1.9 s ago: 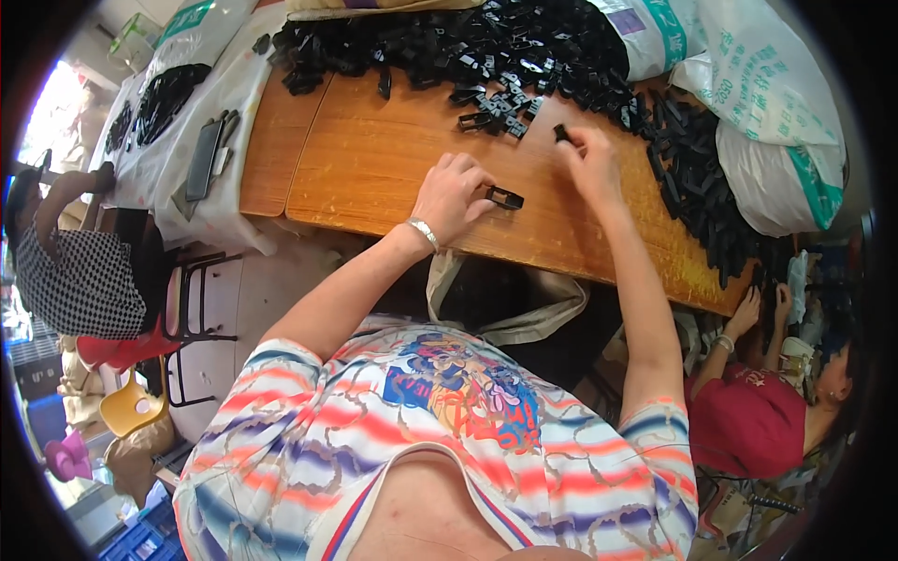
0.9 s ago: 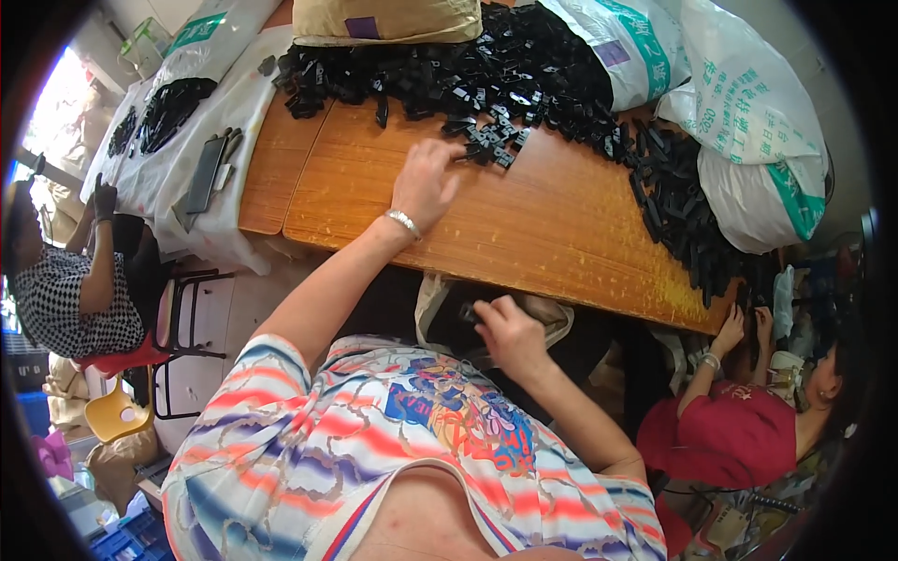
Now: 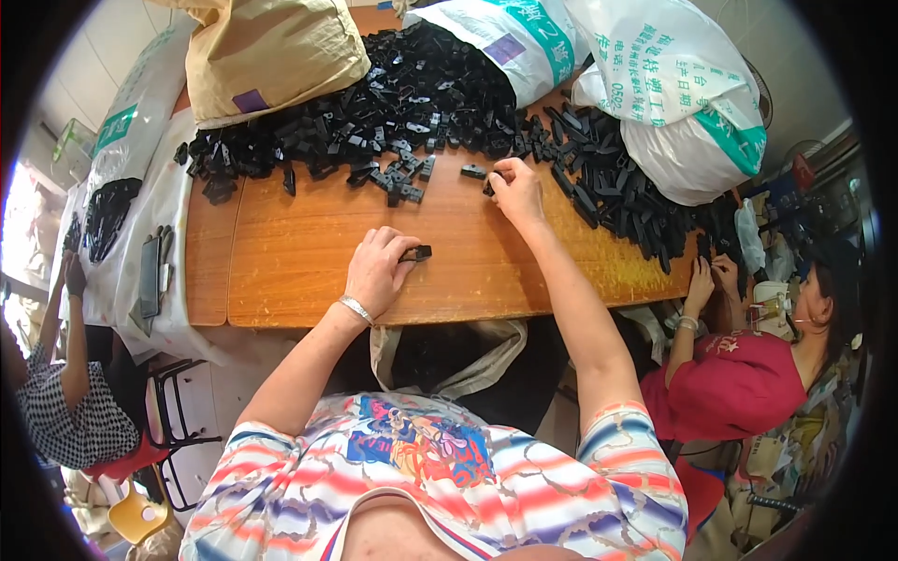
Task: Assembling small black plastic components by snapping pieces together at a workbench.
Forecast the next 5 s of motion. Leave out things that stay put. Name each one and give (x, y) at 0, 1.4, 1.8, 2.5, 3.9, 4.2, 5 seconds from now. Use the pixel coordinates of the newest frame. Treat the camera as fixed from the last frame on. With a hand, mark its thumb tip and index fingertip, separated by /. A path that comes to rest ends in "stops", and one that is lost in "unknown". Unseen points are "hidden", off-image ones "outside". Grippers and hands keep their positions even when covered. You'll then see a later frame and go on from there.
black plastic insert: (490, 187) (437, 246) (430, 252) hidden hidden hidden hidden
black plastic housing: hidden hidden hidden (402, 189) (437, 236) (435, 239) hidden
black plastic insert: (473, 171) (473, 171) (473, 171) (473, 171) (450, 231) (447, 238) hidden
left hand: (408, 261)/(414, 240) (410, 261)/(407, 244) (411, 262)/(410, 245) (409, 200)/(398, 185) (427, 242)/(427, 225) (428, 244)/(426, 229) (406, 208)/(404, 191)
right hand: (493, 173)/(497, 167) (441, 252)/(439, 237) (433, 258)/(424, 245) (446, 306)/(446, 296) (447, 241)/(446, 218) (446, 244)/(444, 228) (448, 337)/(442, 310)

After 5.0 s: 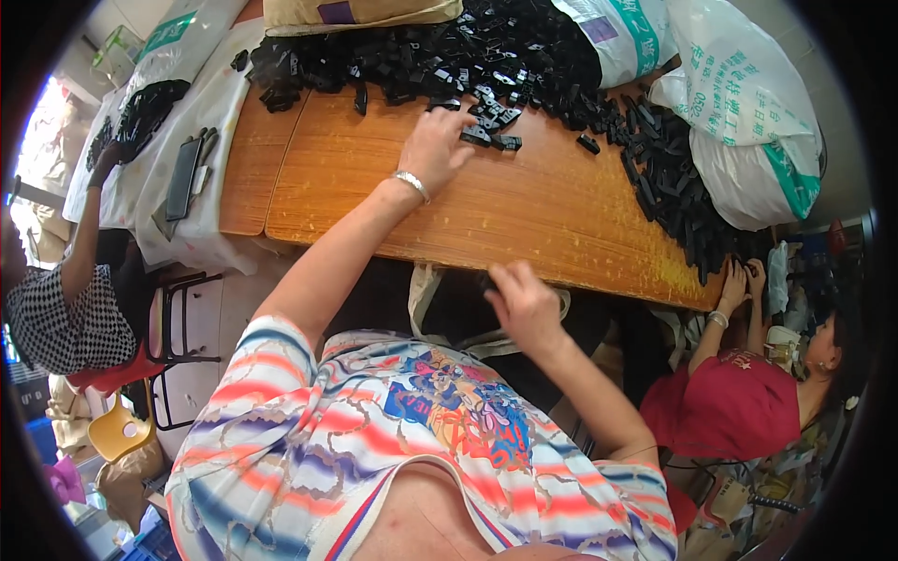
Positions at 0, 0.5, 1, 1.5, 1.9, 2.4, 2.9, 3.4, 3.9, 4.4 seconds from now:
black plastic housing: (476, 137) (499, 179) (497, 180) (495, 177) (492, 177) hidden hidden hidden hidden hidden
black plastic insert: (588, 143) (587, 143) (557, 167) (512, 176) (498, 178) hidden hidden hidden hidden hidden
black plastic housing: (507, 142) (507, 142) (507, 142) (507, 142) (507, 142) (509, 146) (507, 168) (511, 192) (519, 197) (517, 199)
black plastic insert: hidden hidden hidden hidden hidden hidden (562, 137) (542, 178) (534, 198) (527, 201)
left hand: (474, 154)/(475, 136) (492, 173)/(487, 170) (484, 185)/(485, 166) (487, 183)/(485, 169) (488, 184)/(488, 170) (502, 149)/(500, 136) (500, 188)/(495, 172) (512, 211)/(512, 177) (506, 201)/(513, 184) (508, 203)/(510, 189)
right hand: (491, 291)/(492, 261) (586, 155)/(587, 142) (557, 168)/(558, 160) (512, 185)/(511, 168) (510, 190)/(507, 178) (560, 177)/(560, 167) (564, 144)/(574, 137) (538, 185)/(549, 175) (529, 206)/(536, 192) (525, 214)/(528, 193)

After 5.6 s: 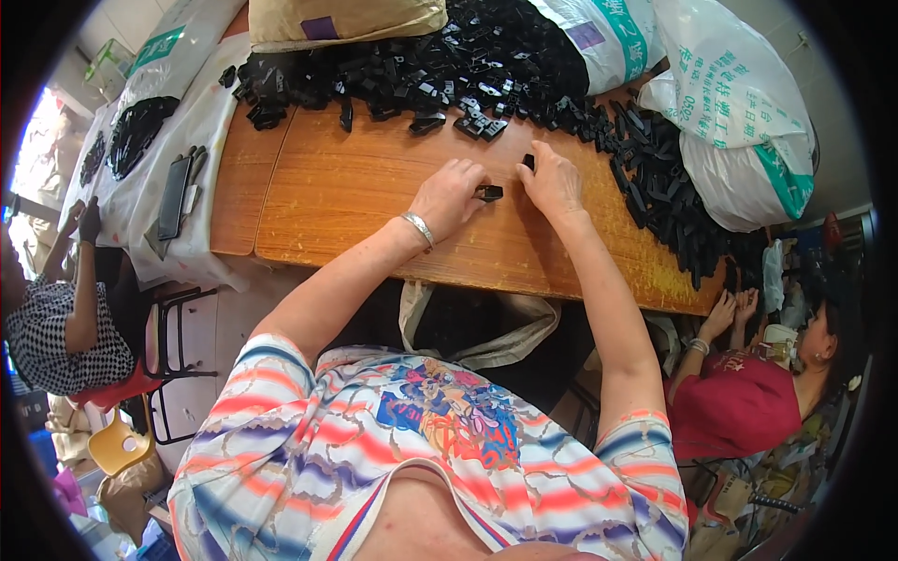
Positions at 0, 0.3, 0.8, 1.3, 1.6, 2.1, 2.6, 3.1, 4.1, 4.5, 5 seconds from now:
black plastic housing: (488, 192) (486, 192) (481, 191) (487, 214) hidden hidden hidden hidden hidden hidden hidden
black plastic insert: (528, 163) (513, 181) (491, 191) (492, 216) hidden hidden hidden hidden hidden hidden hidden
black plastic housing: hidden hidden hidden hidden hidden (488, 157) (480, 193) (481, 192) (481, 295) hidden hidden
black plastic insert: hidden hidden hidden hidden hidden (566, 118) (529, 192) (522, 196) (487, 297) hidden hidden
black plastic housing: hidden hidden hidden hidden hidden hidden (498, 131) (498, 131) (498, 131) (497, 138) (489, 182)
left hand: (481, 201)/(482, 184) (473, 201)/(472, 181) (473, 199)/(473, 183) (466, 198)/(476, 187) (470, 134)/(477, 127) (489, 170)/(493, 144) (472, 200)/(473, 182) (467, 200)/(467, 179) (490, 157)/(489, 135) (491, 138)/(491, 130) (487, 187)/(490, 167)
right hand: (525, 164)/(534, 146) (524, 181)/(518, 162) (494, 196)/(492, 184) (501, 225)/(495, 206) (483, 326)/(479, 304) (563, 125)/(567, 110) (535, 166)/(546, 166) (530, 208)/(523, 193) (490, 309)/(491, 287) (540, 195)/(534, 185) (534, 159)/(529, 137)

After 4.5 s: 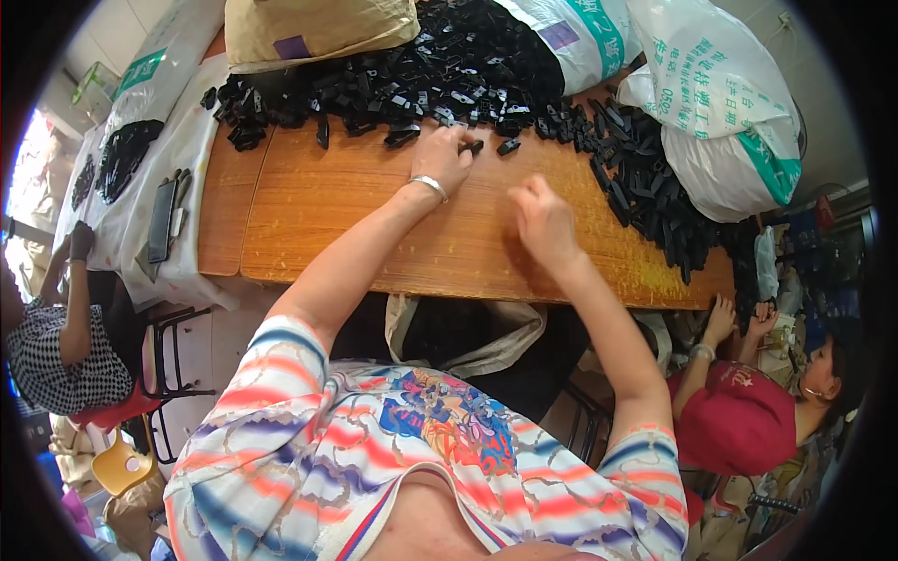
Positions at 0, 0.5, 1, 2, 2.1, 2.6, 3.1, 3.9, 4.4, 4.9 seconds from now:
black plastic housing: (473, 146) (467, 191) (466, 190) (461, 191) (467, 209) hidden hidden hidden hidden hidden
black plastic insert: (508, 146) (511, 154) (486, 186) (468, 193) (476, 213) hidden hidden hidden hidden hidden
black plastic housing: hidden hidden hidden hidden hidden (460, 136) (462, 159) (465, 200) (462, 206) hidden
black plastic insert: hidden hidden hidden hidden hidden hidden (519, 134) (481, 201) (469, 208) hidden
left hand: (467, 146)/(467, 139) (465, 197)/(467, 176) (456, 197)/(455, 180) (458, 194)/(459, 179) (454, 200)/(463, 185) (456, 139)/(453, 127) (470, 194)/(461, 162) (453, 201)/(458, 188) (455, 206)/(458, 192) (405, 151)/(397, 144)
right hand: (518, 201)/(511, 190) (512, 164)/(505, 142) (489, 196)/(490, 180) (474, 201)/(466, 185) (482, 218)/(475, 203) (495, 236)/(494, 227) (516, 141)/(523, 126) (475, 208)/(479, 195) (475, 221)/(473, 200) (464, 295)/(469, 281)

